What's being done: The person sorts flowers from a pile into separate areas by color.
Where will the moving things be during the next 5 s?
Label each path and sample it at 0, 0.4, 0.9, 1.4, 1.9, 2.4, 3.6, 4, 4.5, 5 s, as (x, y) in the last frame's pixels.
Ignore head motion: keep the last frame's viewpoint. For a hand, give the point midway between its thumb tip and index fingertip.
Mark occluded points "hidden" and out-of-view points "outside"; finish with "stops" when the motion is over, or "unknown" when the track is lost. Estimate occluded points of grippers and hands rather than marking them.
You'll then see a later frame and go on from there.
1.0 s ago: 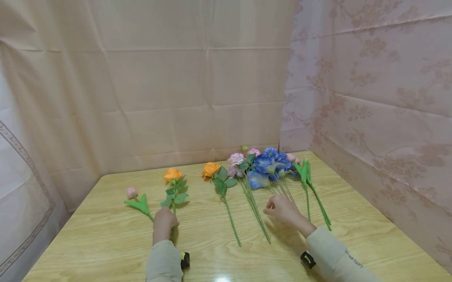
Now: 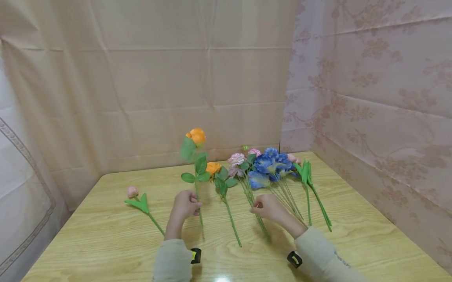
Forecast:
orange rose: (196, 172) (210, 168) (220, 168) (219, 169) (218, 174) (224, 183) (228, 194) stops
left hand: (200, 203) (215, 201) (226, 201) (227, 202) (227, 204) (228, 205) (222, 207) (200, 203) (165, 210) (159, 220)
right hand: (252, 209) (238, 215) (227, 218) (228, 217) (230, 220) (237, 220) (239, 223) (239, 225) stops

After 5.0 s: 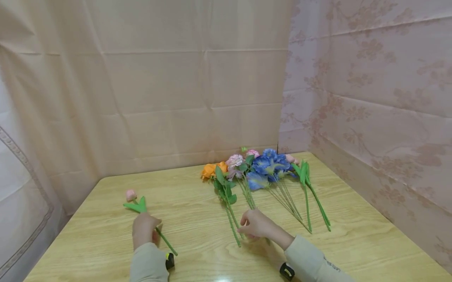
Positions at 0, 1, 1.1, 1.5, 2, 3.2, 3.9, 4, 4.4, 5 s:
pink tulip: (146, 215) (153, 212) (154, 212) (165, 205) (184, 190) (222, 187) (226, 187) (227, 187) (235, 183) (250, 180)
right hand: (240, 229) (240, 230) (241, 229) (241, 229) (240, 222) (228, 228) (233, 227) (235, 226) (242, 222) (255, 215)

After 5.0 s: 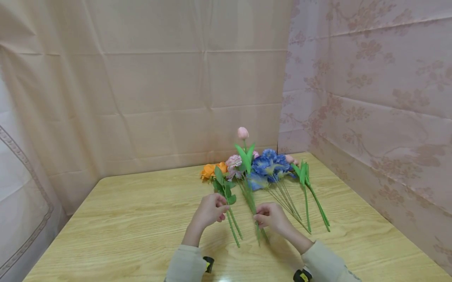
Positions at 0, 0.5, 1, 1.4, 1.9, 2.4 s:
pink tulip: (250, 180) (266, 175) (283, 172) (294, 171) (302, 177) hidden
right hand: (255, 215) (270, 210) (286, 206) (297, 205) (306, 207) unknown

